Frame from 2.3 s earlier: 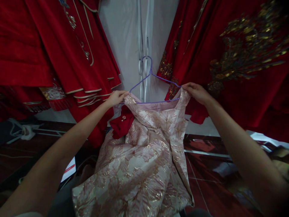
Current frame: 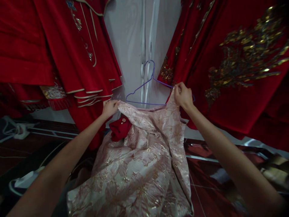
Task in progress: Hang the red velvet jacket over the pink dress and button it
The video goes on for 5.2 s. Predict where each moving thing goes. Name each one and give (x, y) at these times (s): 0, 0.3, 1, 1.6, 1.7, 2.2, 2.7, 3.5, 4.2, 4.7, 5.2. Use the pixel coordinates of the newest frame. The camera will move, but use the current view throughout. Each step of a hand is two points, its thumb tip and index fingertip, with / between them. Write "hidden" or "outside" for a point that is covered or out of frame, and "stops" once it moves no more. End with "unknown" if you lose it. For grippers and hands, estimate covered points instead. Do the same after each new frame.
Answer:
pink brocade dress: (142, 163) (144, 161) (144, 162) (145, 163) (144, 162) (144, 167) (144, 167) (144, 170) (139, 173) stops
red velvet jacket: (120, 128) (120, 128) (120, 128) (120, 128) (120, 128) (124, 128) (121, 129) (132, 105) (130, 107) (133, 104) (140, 101)
left hand: (121, 102)/(121, 104) (119, 103)/(119, 105) (119, 102)/(119, 103) (128, 96)/(128, 96) (124, 99)/(125, 100) (131, 123)/(131, 118) (126, 115)/(127, 115) (147, 76)/(147, 77) (134, 82)/(137, 87) (134, 81)/(136, 87) (135, 86)/(136, 90)
right hand: (176, 86)/(174, 87) (176, 85)/(175, 87) (175, 85)/(175, 87) (175, 87)/(174, 90) (175, 86)/(174, 90) (175, 87)/(175, 91) (174, 87)/(174, 91) (172, 87)/(175, 92) (150, 97)/(148, 101) (158, 92)/(159, 86) (204, 93)/(201, 91)

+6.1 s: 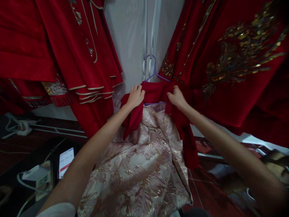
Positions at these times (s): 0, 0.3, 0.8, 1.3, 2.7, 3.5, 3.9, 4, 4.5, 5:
red velvet jacket: (154, 99) (152, 102) (152, 100) (152, 100) (153, 100) (153, 104) (153, 104) (153, 105) (153, 106) (149, 105)
left hand: (141, 91)/(142, 91) (141, 98)/(142, 96) (147, 108)/(147, 105) (148, 107)/(149, 105) (154, 103)/(157, 105) (171, 135)/(167, 131) (169, 144)/(169, 137) (165, 149)/(167, 139) (142, 129)/(139, 130) (138, 115)/(137, 113)
right hand: (166, 96)/(166, 92) (150, 102)/(151, 97) (158, 106)/(158, 99) (154, 106)/(154, 103) (155, 120)/(158, 103) (168, 100)/(167, 93) (168, 98)/(167, 92) (168, 97)/(167, 91) (155, 114)/(153, 112) (149, 117)/(153, 112)

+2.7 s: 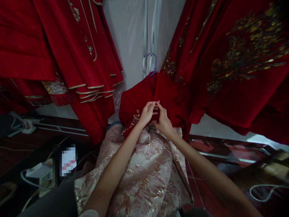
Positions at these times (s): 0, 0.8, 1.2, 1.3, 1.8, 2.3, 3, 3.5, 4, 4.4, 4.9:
red velvet jacket: (154, 99) (154, 103) (154, 104) (154, 104) (154, 106) (150, 105) (151, 99) (155, 100) (154, 100) stops
left hand: (155, 103)/(157, 104) (172, 135)/(168, 131) (169, 145)/(170, 137) (166, 149)/(168, 140) (143, 129)/(139, 130) (138, 114)/(138, 112) (135, 107)/(135, 106) (141, 108)/(140, 107) stops
right hand: (156, 120)/(159, 102) (169, 99)/(169, 92) (169, 97)/(168, 91) (169, 96)/(168, 89) (155, 113)/(153, 112) (150, 117)/(154, 111) (136, 105)/(140, 105) (143, 106)/(143, 107) (142, 106)/(143, 107) (142, 109)/(141, 106) (144, 108)/(143, 104)

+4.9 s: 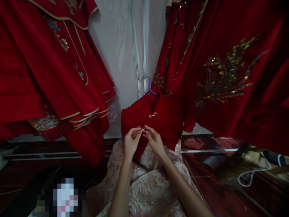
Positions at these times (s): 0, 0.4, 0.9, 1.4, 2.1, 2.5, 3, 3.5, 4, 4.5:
left hand: (141, 132)/(141, 130) (141, 134)/(140, 131) (137, 138)/(137, 137) (135, 142)/(134, 138) (141, 151)/(141, 144) (142, 151)/(137, 143) (145, 148)/(145, 146) stops
right hand: (146, 132)/(144, 126) (144, 135)/(143, 127) (154, 139)/(152, 134) (155, 144)/(155, 141) (152, 153)/(152, 146) (149, 151)/(151, 147) (150, 147)/(149, 144) (146, 143)/(146, 141) stops

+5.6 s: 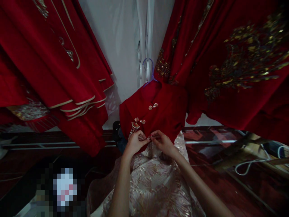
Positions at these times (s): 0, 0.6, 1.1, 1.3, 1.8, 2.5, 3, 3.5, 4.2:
pink brocade dress: (151, 182) (151, 182) (151, 182) (151, 182) (151, 182) (151, 182) (162, 164) (165, 160) (165, 163)
red velvet jacket: (154, 112) (154, 113) (154, 113) (154, 113) (156, 116) (156, 116) (151, 100) (153, 102) (125, 133)
left hand: (150, 140)/(146, 139) (141, 126)/(141, 125) (139, 120)/(140, 120) (140, 120)/(141, 121) (156, 107)/(154, 106) (149, 111)/(145, 112) (132, 105)/(129, 104) unknown
right hand: (151, 138)/(151, 136) (158, 139)/(157, 139) (159, 139)/(158, 140) (159, 139)/(158, 139) (168, 143)/(166, 143) (154, 99)/(155, 98) (174, 88)/(177, 91) (184, 88)/(182, 96) (195, 91)/(194, 93)

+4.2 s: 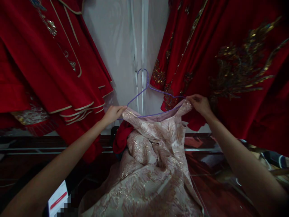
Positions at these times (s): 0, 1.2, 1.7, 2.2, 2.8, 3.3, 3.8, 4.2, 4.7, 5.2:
left hand: (125, 109)/(126, 110) (152, 123)/(152, 124) (161, 122)/(163, 123) (116, 115)/(116, 115) (117, 113)/(118, 113) (119, 111)/(120, 111) (118, 111)/(120, 112) (126, 102)/(128, 107) (129, 122)/(128, 122) (129, 127)/(126, 126)
right hand: (188, 99)/(187, 100) (193, 102)/(192, 99) (173, 96)/(172, 96) (176, 93)/(176, 93) (175, 93)/(176, 93) (176, 93)/(176, 93) (176, 93)/(176, 93) (177, 95)/(177, 95) stops

